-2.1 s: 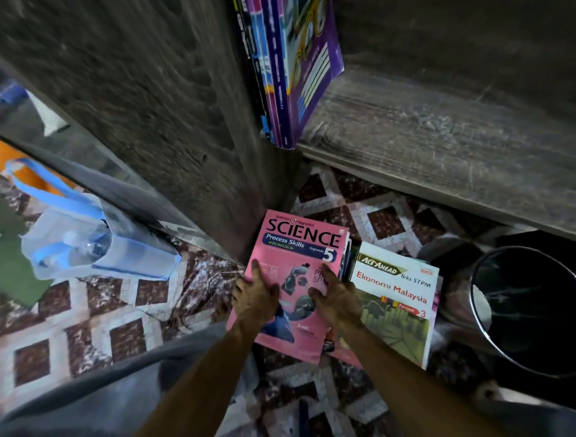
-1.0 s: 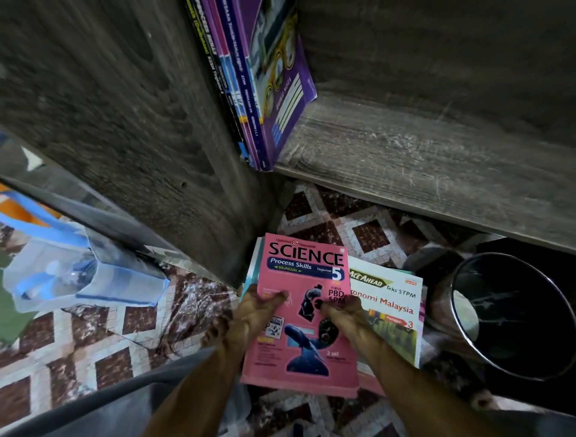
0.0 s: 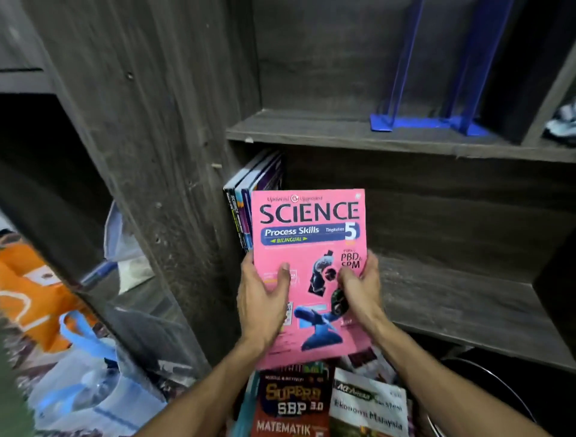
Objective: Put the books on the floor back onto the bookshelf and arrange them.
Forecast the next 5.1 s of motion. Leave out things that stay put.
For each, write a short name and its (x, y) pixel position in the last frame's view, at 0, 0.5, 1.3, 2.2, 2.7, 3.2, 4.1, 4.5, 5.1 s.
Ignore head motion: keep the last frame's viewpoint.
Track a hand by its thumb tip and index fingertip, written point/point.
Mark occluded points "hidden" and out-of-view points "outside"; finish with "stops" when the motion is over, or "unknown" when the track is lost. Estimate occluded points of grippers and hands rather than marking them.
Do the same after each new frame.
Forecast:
pink Science workbooks: (311, 275) (281, 202) (272, 214) stops
book stack with orange Matematik cover: (290, 410) (290, 410) (290, 410) (290, 410) (280, 377) (280, 377) (310, 370) (315, 356) (323, 249)
left hand: (283, 267)/(257, 250) (277, 242)/(261, 235) (279, 272)/(243, 257) (272, 420)/(244, 406) (275, 405)/(258, 420) (270, 410)/(258, 399) (316, 370)/(297, 351) (308, 346)/(291, 326) (312, 277)/(288, 253)
right hand: (344, 273)/(354, 253) (298, 210)/(298, 204) (280, 234)/(287, 221) outside/(314, 402) unknown

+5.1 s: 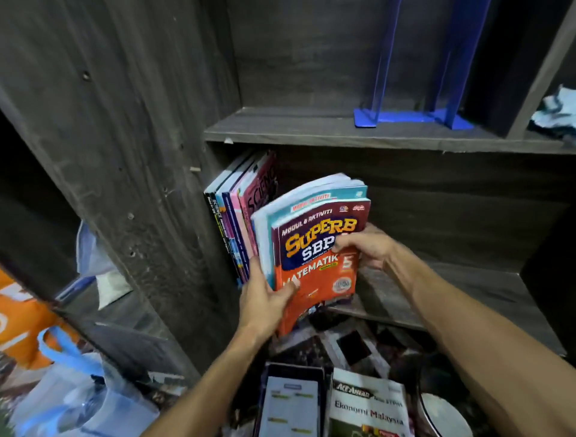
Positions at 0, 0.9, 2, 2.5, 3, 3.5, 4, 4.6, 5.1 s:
book stack with orange Matematik cover: (311, 252) (277, 226) (276, 236) stops
book stack with Ekonomi Malaysia cover: (367, 410) (367, 410) (367, 410) (367, 410) (367, 410) (371, 434) outside (370, 405) (357, 342)
left hand: (301, 281)/(275, 257) (285, 278)/(267, 286) (328, 366)/(329, 382) (348, 433)/(323, 415) (355, 432)/(326, 419) (351, 433)/(339, 420) (368, 430)/(351, 410) (361, 383)/(350, 364) (333, 328)/(324, 296)
right hand: (333, 254)/(327, 234) (282, 215)/(284, 218) (331, 307)/(322, 308) outside outside/(394, 420) outside outside/(396, 421) (386, 379)/(367, 389) (387, 347)/(370, 325)

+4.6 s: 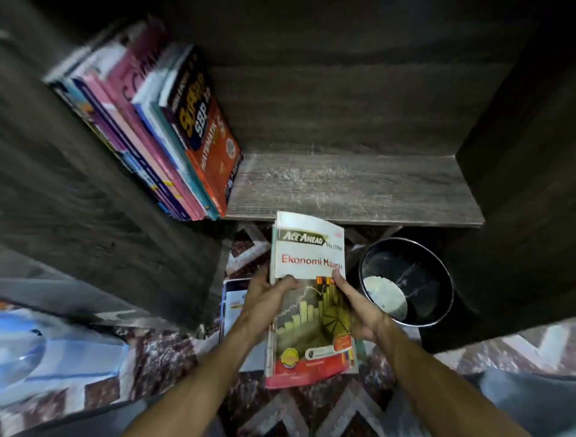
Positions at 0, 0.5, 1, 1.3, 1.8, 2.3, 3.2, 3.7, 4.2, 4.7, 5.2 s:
book stack with Ekonomi Malaysia cover: (311, 299) (285, 246) (237, 126) (220, 130) (204, 133) (203, 132) (199, 145) stops
book stack with blue Fokus Kimia cover: (311, 300) (311, 300) (311, 300) (311, 300) (311, 300) (311, 300) (311, 300) (311, 300) (317, 296) (312, 292) (330, 281)
left hand: (301, 283)/(291, 268) (254, 236)/(246, 205) (229, 162)/(191, 143) (231, 160)/(201, 166) (240, 178)/(191, 206) (239, 190)/(191, 208) (290, 310)/(288, 309) (305, 325)/(293, 304) (297, 319)/(283, 306) (312, 309)/(295, 289) (299, 261)/(287, 248)
right hand: (327, 274)/(313, 286) (317, 245)/(306, 228) (272, 127)/(260, 105) (231, 125)/(243, 113) (215, 123)/(223, 132) (214, 124)/(222, 135) (307, 294)/(305, 292) (325, 323)/(346, 319) (326, 317)/(332, 317) (316, 312)/(317, 300) (348, 287)/(343, 269)

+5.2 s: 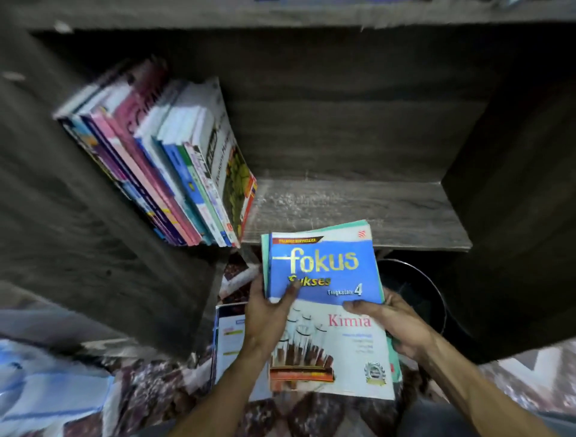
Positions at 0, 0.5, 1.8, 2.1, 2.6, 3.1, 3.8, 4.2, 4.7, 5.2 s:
book stack with blue Fokus Kimia cover: (328, 308) (288, 151) (227, 161) (226, 171) stops
book stack with white contents page on top: (232, 342) (232, 342) (232, 342) (232, 342) (232, 342) (232, 342) (253, 331) (254, 332) (273, 338) (307, 354)
left hand: (296, 286)/(284, 273) (268, 175)/(225, 165) (245, 231)/(240, 235) (265, 264)/(267, 265) (249, 334)/(240, 332) (240, 353)/(234, 350) (247, 344)/(248, 343) (250, 339)/(251, 342) (260, 347)/(265, 345) (287, 347)/(292, 336)
right hand: (346, 313)/(340, 294) (301, 185)/(309, 159) (249, 188)/(244, 190) (274, 233)/(267, 234) (277, 326)/(276, 330) (250, 351)/(272, 342) (258, 338)/(262, 336) (267, 336)/(268, 341) (289, 344)/(282, 344) (322, 346)/(314, 324)

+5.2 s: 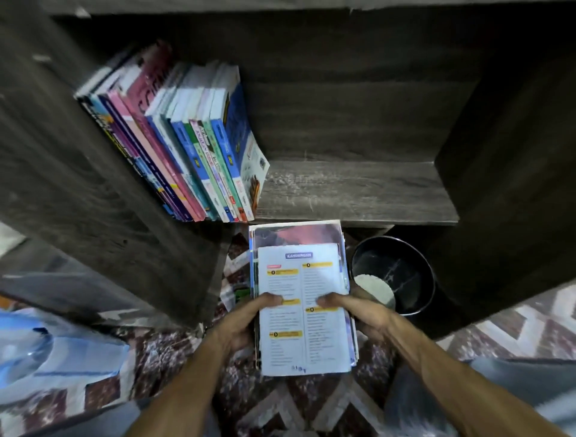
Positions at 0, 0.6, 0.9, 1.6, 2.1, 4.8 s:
book stack with white contents page on top: (301, 299) (312, 180) (291, 135) (265, 159) (263, 154) (270, 175)
left hand: (286, 306)/(291, 298) (304, 223)/(276, 189) (295, 186)/(247, 151) (301, 206)/(251, 204) (298, 199)/(281, 210) (307, 299)/(301, 305)
right hand: (317, 305)/(311, 289) (344, 212)/(326, 179) (325, 164)/(308, 142) (289, 166)/(282, 175) (288, 143)/(279, 154) (312, 302)/(316, 302)

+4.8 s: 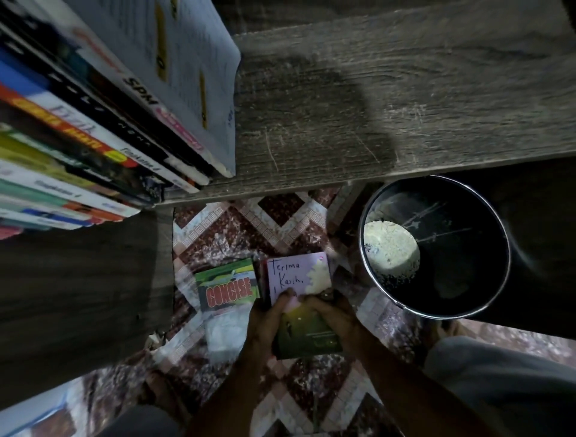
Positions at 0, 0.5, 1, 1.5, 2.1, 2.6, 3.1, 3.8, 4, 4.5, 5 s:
small book stack with lilac and green cover: (302, 305) (276, 310) (251, 315) (284, 315) (299, 362) (403, 163) (232, 4) (227, 16) (242, 19) outside outside
green Concise book: (229, 306) (229, 306) (232, 297) (263, 302) (267, 365) hidden outside (126, 12) (146, 22) outside outside

